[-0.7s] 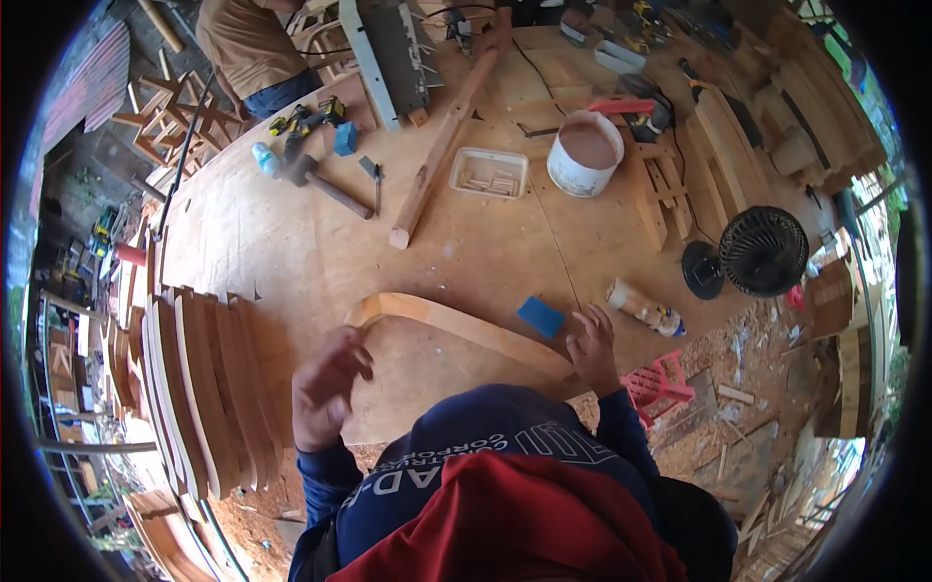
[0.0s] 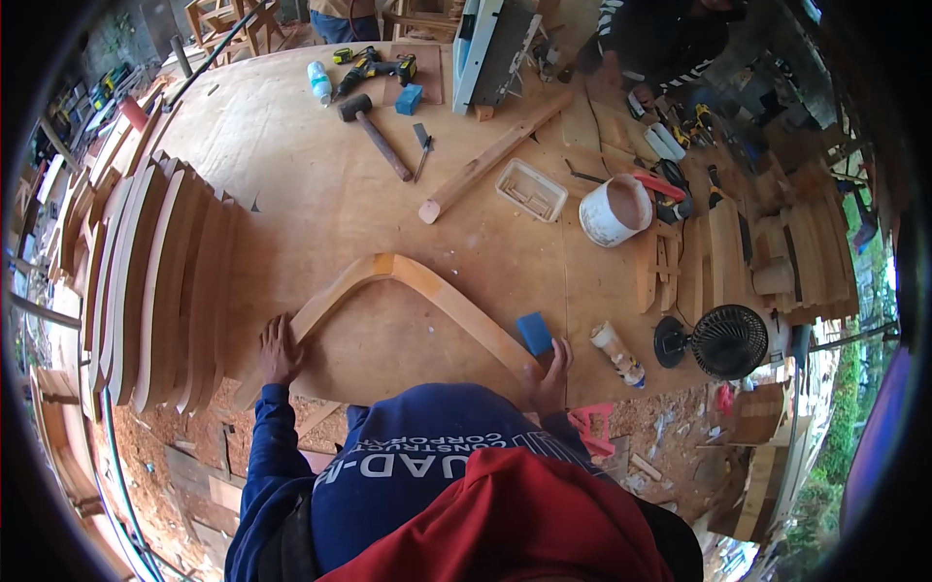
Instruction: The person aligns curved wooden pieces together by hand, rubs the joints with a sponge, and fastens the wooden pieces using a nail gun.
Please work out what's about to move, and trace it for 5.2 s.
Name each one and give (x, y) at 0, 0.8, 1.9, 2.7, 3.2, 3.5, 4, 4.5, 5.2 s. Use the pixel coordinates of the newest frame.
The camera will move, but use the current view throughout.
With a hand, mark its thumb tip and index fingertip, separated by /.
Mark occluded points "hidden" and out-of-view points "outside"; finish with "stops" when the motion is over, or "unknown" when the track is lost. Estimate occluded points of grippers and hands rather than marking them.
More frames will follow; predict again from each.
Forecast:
curved L-shaped wooden piece: (411, 272) (365, 270) (393, 271) (390, 271) (365, 280) (307, 266) (294, 266) stops
left hand: (305, 341)/(284, 314) (284, 362)/(264, 328) (290, 346)/(270, 305) (289, 359)/(267, 318) (264, 382)/(247, 362) (248, 406)/(228, 394) (243, 389)/(218, 372) (251, 353)/(224, 330) (283, 335)/(271, 303)
right hand: (529, 365)/(557, 340) (406, 297)/(414, 266) (473, 381)/(506, 354) (512, 376)/(548, 361) (486, 361)/(532, 336) (419, 295)/(446, 259) (467, 296)/(459, 269) (463, 285)/(457, 257) (472, 389)/(521, 397)

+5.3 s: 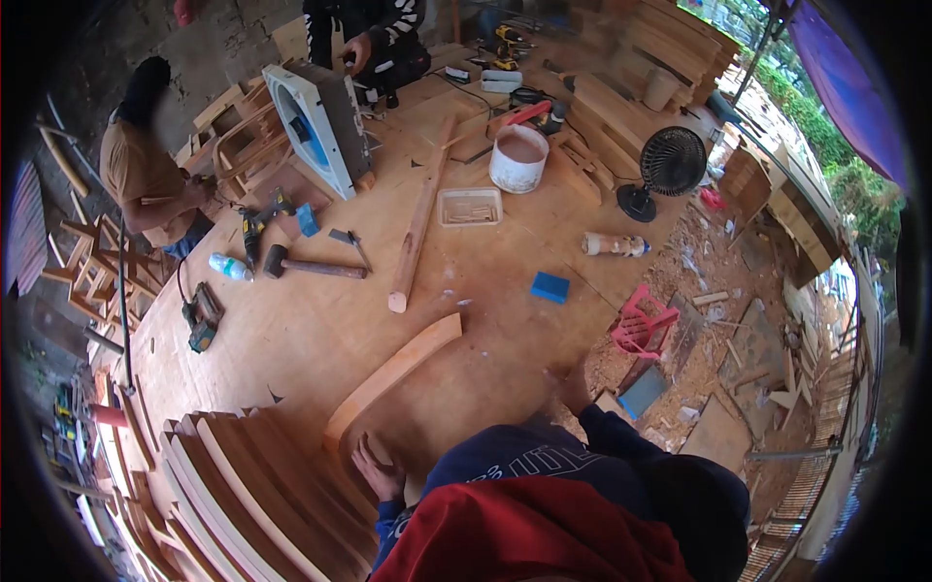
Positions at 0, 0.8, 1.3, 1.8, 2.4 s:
left hand: (393, 450)/(364, 433) (423, 441)/(398, 423) stops
right hand: (547, 371)/(583, 347) (580, 351)/(586, 347) (574, 340)/(592, 341) stops

